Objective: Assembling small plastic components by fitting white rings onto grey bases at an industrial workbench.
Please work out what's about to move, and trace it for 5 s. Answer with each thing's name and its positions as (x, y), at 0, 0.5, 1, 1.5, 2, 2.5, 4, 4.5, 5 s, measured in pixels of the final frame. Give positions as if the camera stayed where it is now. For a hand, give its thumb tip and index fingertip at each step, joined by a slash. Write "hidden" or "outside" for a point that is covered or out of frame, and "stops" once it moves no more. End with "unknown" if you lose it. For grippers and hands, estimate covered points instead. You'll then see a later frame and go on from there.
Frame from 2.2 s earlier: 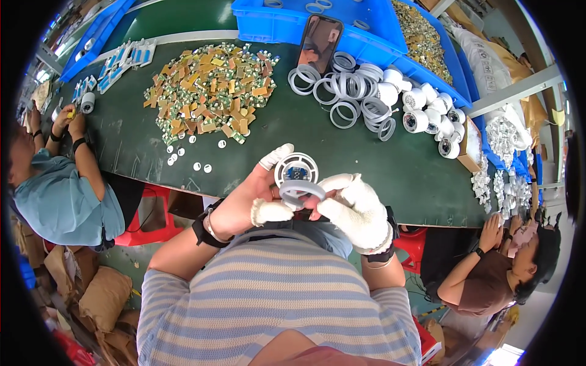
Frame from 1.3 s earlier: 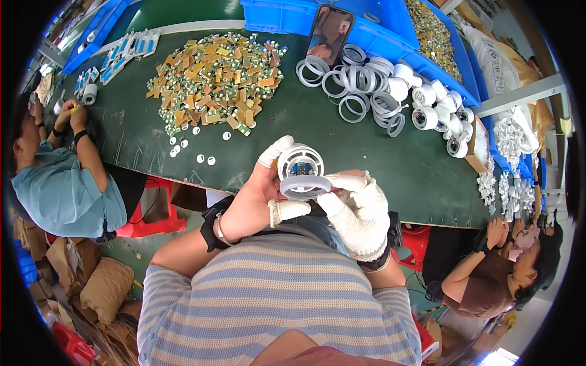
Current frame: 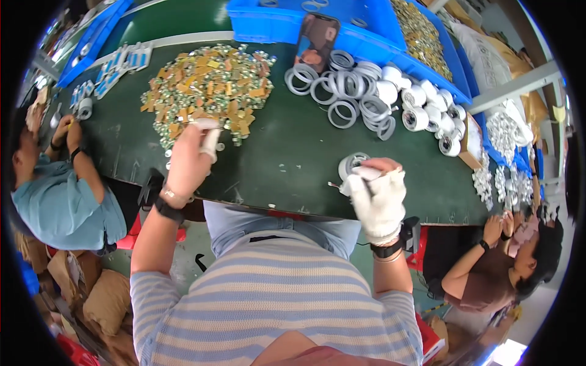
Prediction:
white cylindrical plastic housing: (355, 170) (338, 174) (361, 176) (319, 194) (306, 194) (310, 197) hidden (274, 195) (107, 102)
white cylindrical plastic housing: hidden hidden hidden hidden hidden hidden (450, 166) (448, 151) (446, 143)
grey plastic ring: (353, 167) (328, 172) (356, 184) hidden hidden hidden hidden hidden hidden
small green and tan circuit board: hidden (318, 209) (298, 191) (275, 171) (288, 192) (292, 197) (291, 207) hidden hidden
left hand: (214, 136)/(215, 126) (275, 172)/(278, 162) (318, 221)/(323, 210) (284, 178)/(285, 165) (280, 200)/(283, 184) (285, 205)/(286, 191) (285, 213)/(284, 205) (223, 189)/(218, 175) (175, 136)/(162, 108)
right hand: (353, 180)/(358, 172) (347, 182)/(349, 180) (377, 168)/(376, 161) (308, 198)/(308, 194) (303, 196)/(306, 193) (307, 200)/(308, 196) (300, 211)/(300, 205) (299, 203)/(300, 177) (437, 146)/(448, 137)

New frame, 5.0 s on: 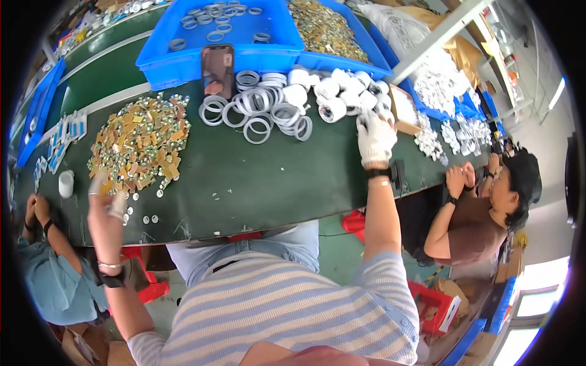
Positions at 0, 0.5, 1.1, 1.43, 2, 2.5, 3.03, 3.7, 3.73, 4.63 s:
white cylindrical plastic housing: (367, 120) (226, 217) (190, 210) (194, 206) (215, 197) (221, 199) (226, 206) (270, 183) (269, 183) (255, 210)
grey plastic ring: (256, 130) (256, 130) (256, 130) (252, 191) (233, 214) (233, 215) (244, 212) (279, 179) (277, 180) hidden
left hand: (121, 195)/(104, 172) (233, 238)/(225, 191) (191, 223)/(192, 190) (204, 225)/(187, 189) (213, 222)/(214, 177) (236, 238)/(209, 178) (245, 238)/(227, 186) (165, 188)/(159, 184) (165, 189)/(159, 186) (232, 229)/(229, 212)
right hand: (362, 126)/(370, 114) (244, 195)/(241, 168) (282, 180)/(271, 176) (261, 211)/(257, 201) (250, 217)/(243, 206) (249, 217)/(241, 203) (238, 208)/(237, 182) (269, 161)/(279, 156) (268, 165)/(277, 159) (245, 214)/(246, 209)

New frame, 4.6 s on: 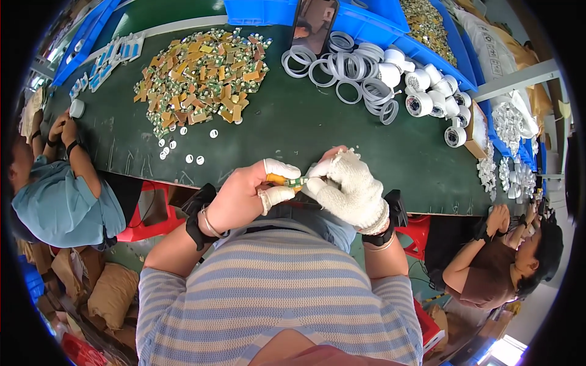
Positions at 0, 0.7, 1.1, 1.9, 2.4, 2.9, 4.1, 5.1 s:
white cylindrical plastic housing: (318, 181) (310, 181) (304, 179) (93, 102) (93, 102) (93, 102) (93, 102) hidden
white cylindrical plastic housing: hidden hidden (452, 148) (464, 143) (326, 197) (251, 182) (288, 160) (281, 158)
grey plastic ring: (349, 91) (349, 91) (349, 91) (349, 91) (349, 91) (339, 102) (294, 181) (288, 183)
left hand: (289, 195)/(292, 176) (288, 200)/(290, 184) (284, 196)/(289, 186) (166, 137)/(152, 105) (302, 212)/(318, 158) (258, 186)/(264, 148) (299, 208)/(282, 130) (295, 202)/(277, 130)
right hand: (312, 185)/(315, 180) (305, 198)/(310, 190) (295, 198)/(302, 192) (442, 137)/(453, 133) (310, 207)/(329, 167) (337, 121)/(342, 122) (316, 195)/(314, 176) (306, 201)/(306, 177)

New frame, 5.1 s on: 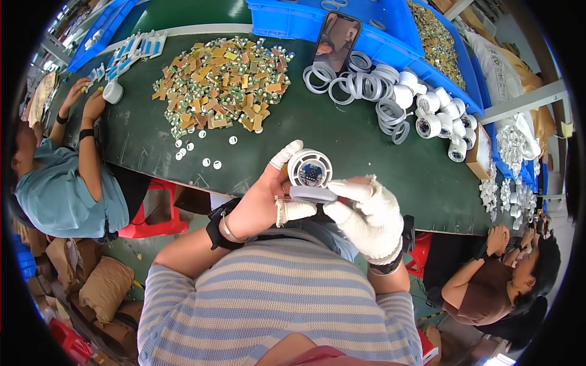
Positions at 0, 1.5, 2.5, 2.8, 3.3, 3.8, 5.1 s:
white cylindrical plastic housing: (309, 170) (367, 176) (335, 209) (333, 211) (341, 206) (337, 197) (150, 132)
grey plastic ring: (313, 194) (366, 174) hidden hidden hidden hidden hidden
small green and tan circuit board: hidden hidden (315, 192) (313, 199) (316, 206) (316, 203) hidden
left hand: (311, 213)/(298, 143) (262, 127)/(252, 118) (309, 201)/(315, 182) (307, 206)/(313, 196) (311, 210)/(316, 200) (306, 212)/(311, 199) (139, 126)/(137, 116)
right hand: (324, 212)/(328, 190) (369, 156)/(378, 151) (331, 199)/(334, 195) (327, 208)/(332, 202) (327, 213)/(331, 207) (329, 206)/(331, 204) (336, 188)/(337, 174)

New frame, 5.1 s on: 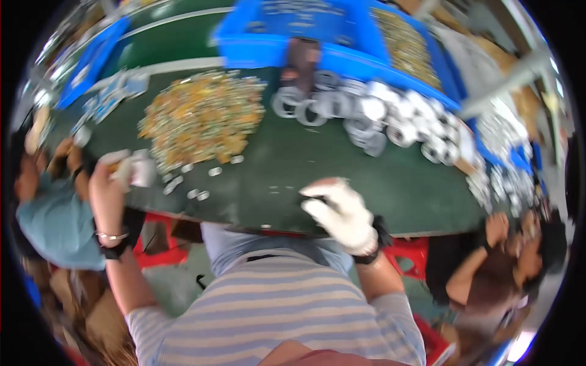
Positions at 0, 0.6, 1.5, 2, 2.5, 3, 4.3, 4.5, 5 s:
white cylindrical plastic housing: (140, 169) (101, 113) (101, 113) hidden hidden hidden hidden hidden hidden
white cylindrical plastic housing: hidden (437, 164) (237, 204) (274, 217) (272, 222) (282, 194) (344, 202) (338, 195) (312, 202)
grey plastic ring: hidden hidden (318, 149) (315, 194) (305, 206) (294, 212) (350, 201) (340, 193) hidden
grey plastic ring: hidden hidden (324, 149) (312, 154) stops
left hand: (129, 165)/(127, 156) (261, 217)/(258, 180) (249, 207)/(249, 175) (272, 235)/(289, 197) (277, 232)/(289, 195) (287, 240)/(280, 171) (235, 181)/(239, 161) (212, 162)/(218, 149) (276, 202)/(284, 189)
right hand: (312, 208)/(310, 194) (419, 162)/(435, 156) (326, 170)/(327, 163) (328, 215)/(318, 210) (319, 230)/(318, 218) (312, 223)/(310, 207) (341, 181)/(349, 187) (341, 183)/(346, 175) (324, 208)/(324, 206)

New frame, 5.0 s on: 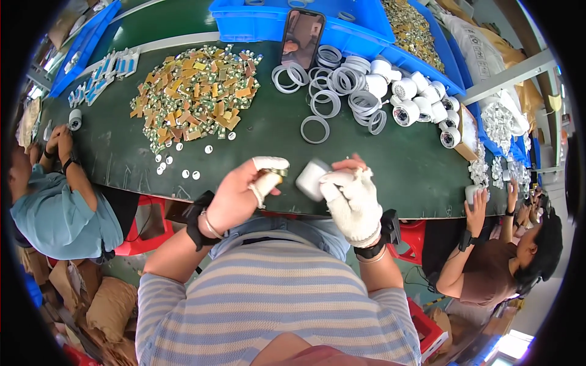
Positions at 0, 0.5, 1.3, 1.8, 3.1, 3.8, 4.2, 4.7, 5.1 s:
white cylindrical plastic housing: (314, 180) (311, 196) (159, 158) (112, 144) (96, 89) hidden hidden hidden hidden
white cylindrical plastic housing: hidden (419, 130) (419, 130) (419, 130) (259, 194) (283, 165) (285, 170) (284, 173) (295, 191)
grey plastic ring: (315, 129) (315, 129) (315, 129) (315, 129) (295, 171) (287, 193) (285, 191) (286, 189) hidden
small green and tan circuit board: (277, 173) (292, 199) (286, 200) hidden hidden hidden hidden hidden hidden
left hand: (273, 180)/(282, 165) (283, 207)/(286, 193) (281, 207)/(283, 196) (112, 143)/(106, 129) (258, 215)/(270, 174) (270, 207)/(267, 144) (282, 218)/(267, 145) (284, 218)/(269, 148) (294, 226)/(298, 180)
right hand: (324, 186)/(324, 184) (305, 201)/(306, 198) (294, 205)/(296, 199) (316, 179)/(316, 168) (321, 184)/(313, 181) (310, 205)/(306, 194) (304, 204)/(306, 187) (302, 206)/(306, 185) (271, 216)/(283, 174)

